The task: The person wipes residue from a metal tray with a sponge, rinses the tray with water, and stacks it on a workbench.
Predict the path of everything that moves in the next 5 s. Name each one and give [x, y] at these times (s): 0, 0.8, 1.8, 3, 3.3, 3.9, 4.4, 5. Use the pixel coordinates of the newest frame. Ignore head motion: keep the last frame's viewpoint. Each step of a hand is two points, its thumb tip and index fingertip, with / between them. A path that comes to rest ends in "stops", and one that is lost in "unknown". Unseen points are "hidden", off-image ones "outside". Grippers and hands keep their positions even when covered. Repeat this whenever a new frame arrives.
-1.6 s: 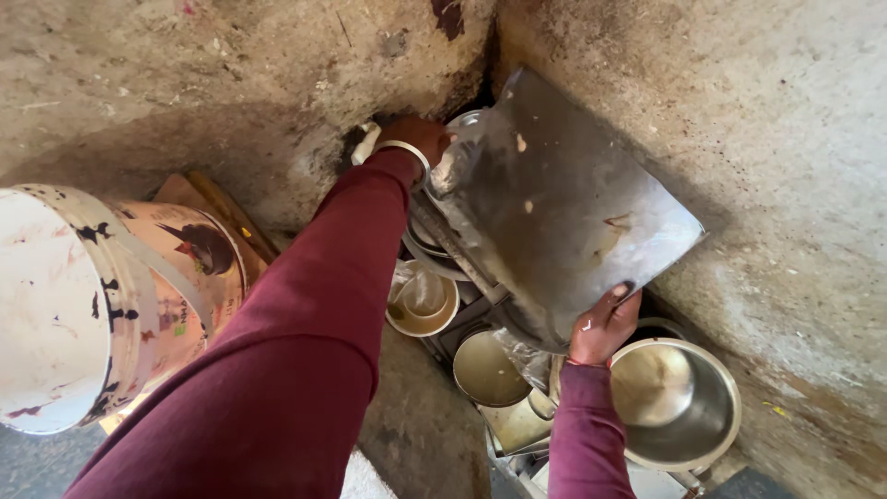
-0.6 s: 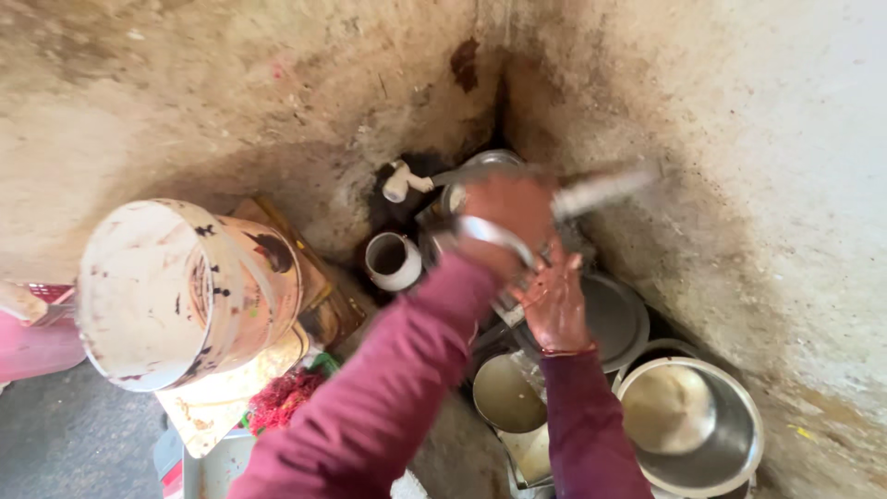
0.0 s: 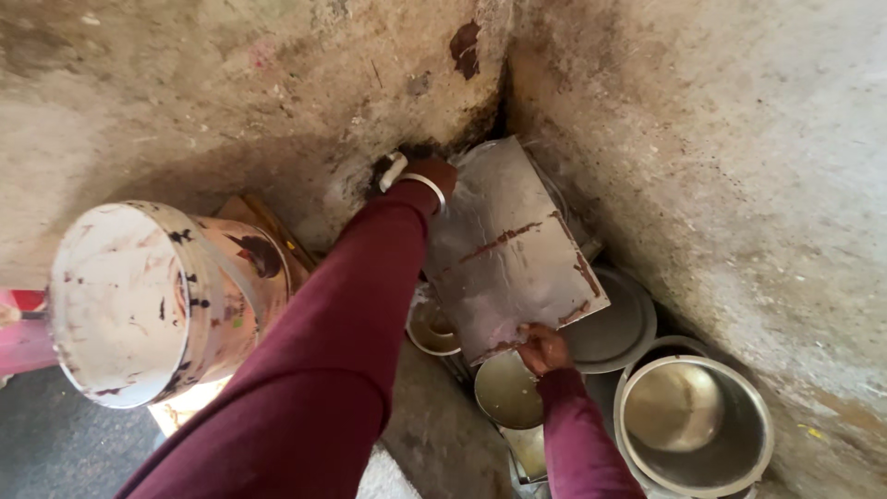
large flat rectangular metal tray: [510, 249] [508, 242] [557, 265] outside outside outside outside outside
left hand: [438, 189]/[440, 192] [415, 182]/[403, 182] [483, 197]/[446, 165] outside outside outside outside outside
right hand: [528, 323]/[526, 319] [532, 321]/[532, 318] [565, 363]/[567, 356] outside outside outside outside outside

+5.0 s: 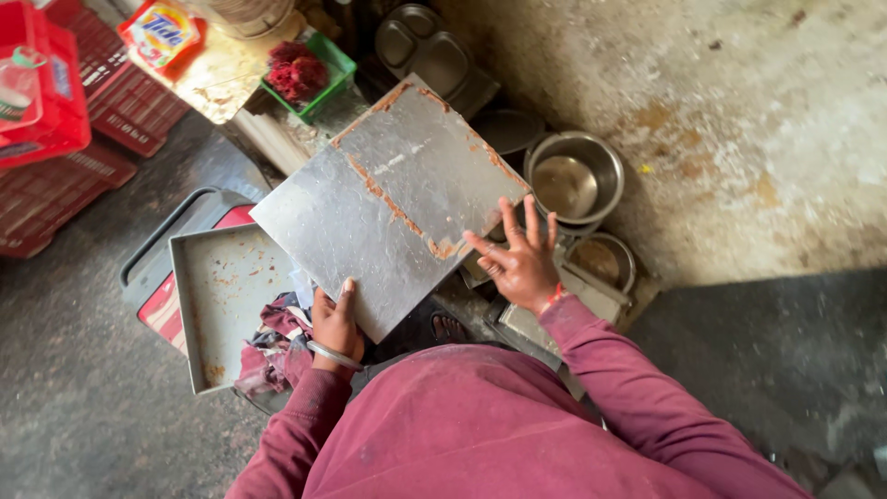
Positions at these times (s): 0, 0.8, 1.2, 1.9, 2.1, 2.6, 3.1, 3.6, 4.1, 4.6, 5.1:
large flat rectangular metal tray: [391, 205] [389, 199] [403, 207] [407, 217] [405, 218] [414, 207] [408, 202] [398, 203] [391, 208] [400, 211] [415, 201]
left hand: [349, 282]/[344, 270] [324, 263]/[295, 249] [332, 274]/[301, 260] [338, 285]/[310, 273] [341, 290]/[310, 280] [352, 280]/[322, 267] [348, 269]/[316, 255] [343, 270]/[307, 255] [338, 274]/[302, 254] [347, 270]/[308, 250] [352, 270]/[329, 251]
right hand: [478, 260]/[465, 238] [528, 201]/[502, 189] [519, 179]/[494, 175] [457, 94]/[437, 87] [474, 30]/[459, 25] [478, 178]/[461, 162] [455, 253]/[423, 243] [393, 193]/[364, 184] [342, 168]/[328, 138] [413, 123]/[408, 95] outside

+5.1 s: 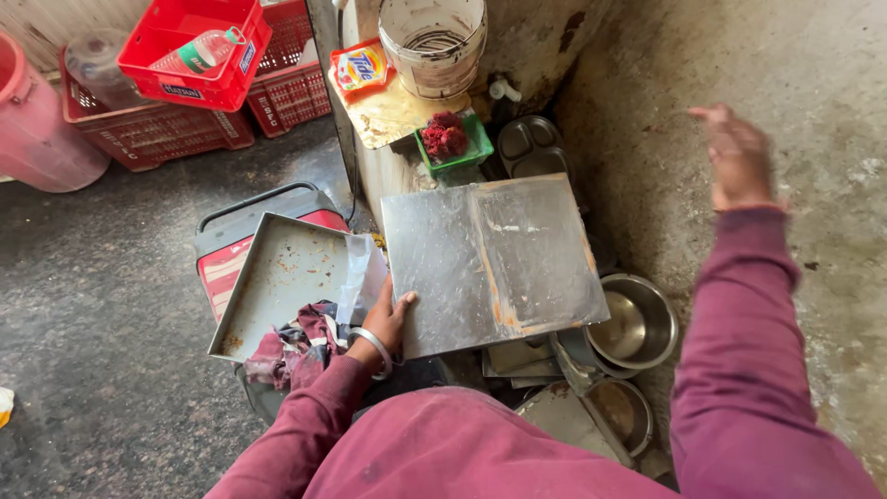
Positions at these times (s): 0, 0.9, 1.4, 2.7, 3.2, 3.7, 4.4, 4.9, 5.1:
large flat rectangular metal tray: [492, 263] [484, 262] [493, 266] [486, 276] [477, 268] [548, 234] [495, 259] [483, 264] [483, 264]
red mesh scrubbing sponge: [443, 136] [443, 136] [443, 136] [443, 136] [443, 136] [443, 136] [443, 136] [443, 136] [423, 146]
left hand: [411, 297]/[399, 272] [425, 287]/[413, 273] [428, 297]/[410, 279] [421, 302]/[405, 285] [411, 297]/[405, 281] [477, 307]/[483, 265] [399, 274]/[440, 261] [390, 325]/[358, 296] [355, 313]/[328, 287]
right hand: [718, 115]/[695, 125] [570, 263]/[580, 263] [543, 201]/[553, 180] [564, 250]/[548, 255] [660, 325]/[673, 310] [674, 311]/[652, 287] [662, 324]/[633, 311] [443, 163]/[444, 148] [419, 151]/[417, 139]

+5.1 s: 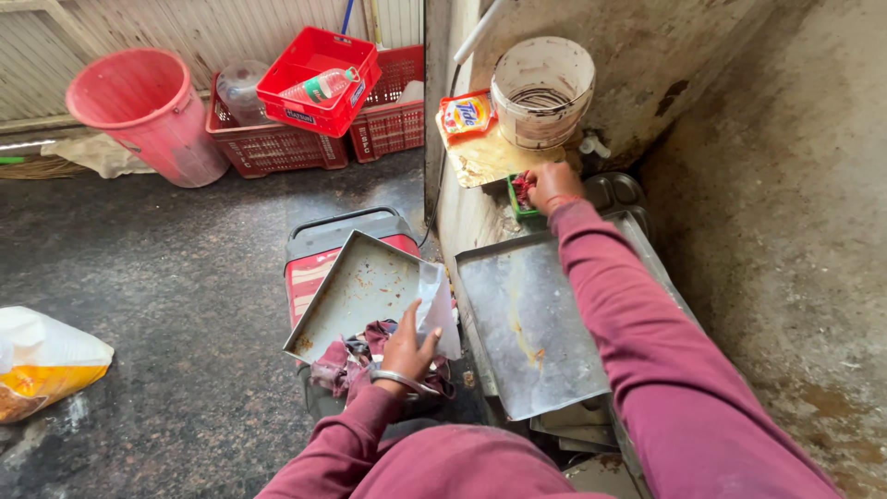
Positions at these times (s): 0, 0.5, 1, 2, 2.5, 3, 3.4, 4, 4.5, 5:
large flat rectangular metal tray: [557, 316] [557, 316] [571, 295] [563, 294] [568, 302] [582, 299] [584, 295] [573, 287] [575, 293] [582, 297]
red mesh scrubbing sponge: [528, 187] [653, 219] [612, 306] [629, 270] [583, 262] [623, 277] [662, 343] [636, 244] [663, 268] [541, 224]
left hand: [435, 332]/[415, 301] [445, 320]/[438, 302] [485, 290]/[468, 248] [492, 288]/[471, 248] [489, 290]/[466, 253] [498, 286]/[479, 248] [499, 281]/[481, 241] [497, 276]/[478, 235] [500, 281]/[483, 233] [491, 280]/[473, 234]
right hand: [525, 192]/[525, 180] [686, 219]/[681, 208] [611, 325]/[608, 293] [618, 269]/[608, 261] [583, 268]/[573, 275] [623, 286]/[611, 279] [669, 359]/[650, 343] [645, 255]/[636, 242] [667, 282]/[666, 263] [541, 225]/[538, 221]

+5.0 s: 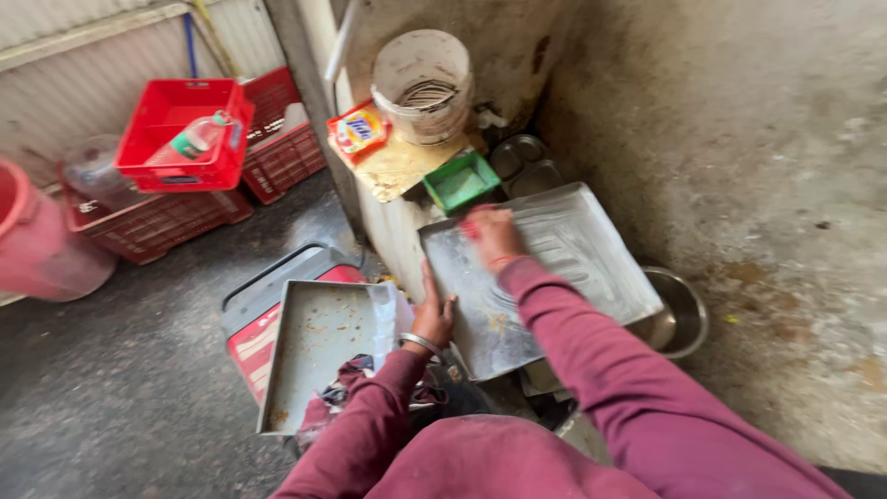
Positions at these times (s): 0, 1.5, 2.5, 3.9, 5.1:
large flat rectangular metal tray: [538, 280] [546, 278] [549, 274] [554, 289] [536, 280]
red mesh scrubbing sponge: [475, 225] [469, 236] [497, 354] [495, 239] [569, 208]
left hand: [450, 297]/[416, 259] [460, 307]/[432, 270] [449, 278]/[428, 247] [456, 272]/[430, 248] [451, 280]/[420, 245]
right hand: [475, 225]/[471, 223] [472, 243]/[465, 234] [500, 360]/[501, 350] [494, 246]/[490, 247] [564, 194]/[558, 189]

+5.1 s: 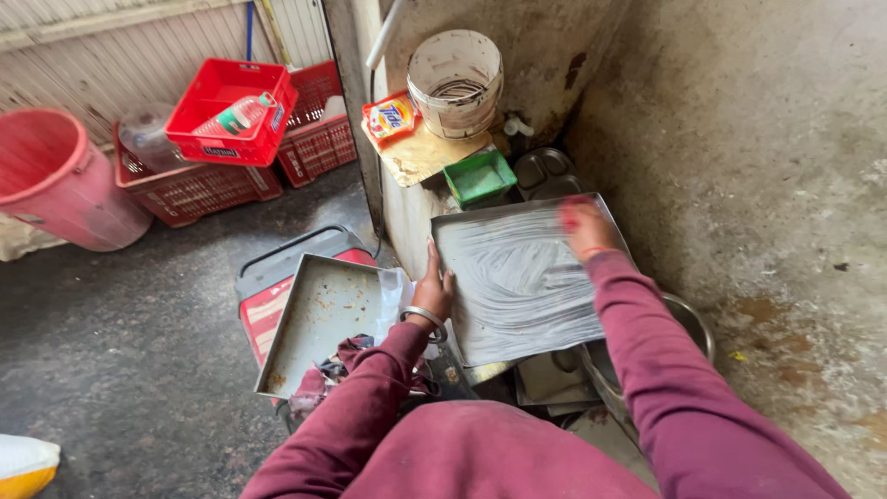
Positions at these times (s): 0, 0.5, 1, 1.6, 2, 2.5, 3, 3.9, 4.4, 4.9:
large flat rectangular metal tray: [534, 279] [547, 282] [538, 277] [539, 282] [540, 279] [539, 280] [544, 277] [609, 207] [635, 250] [634, 247]
red mesh scrubbing sponge: [575, 213] [604, 275] [579, 208] [636, 291] [542, 210] [620, 299] [513, 333] [792, 324] [557, 243] [541, 221]
left hand: [452, 269]/[427, 232] [455, 273]/[434, 237] [459, 278]/[434, 242] [455, 288]/[432, 246] [455, 282]/[428, 250] [443, 296]/[432, 256] [465, 305]/[497, 276] [531, 257]/[514, 263] [529, 288]/[536, 287] [537, 299]/[539, 285]
right hand: [571, 200]/[566, 195] [597, 278]/[591, 269] [576, 221]/[576, 208] [632, 300]/[631, 296] [537, 200]/[532, 206] [617, 307]/[611, 294] [517, 344]/[502, 348] [831, 324]/[828, 336] [588, 247]/[574, 212] [586, 224]/[571, 228]

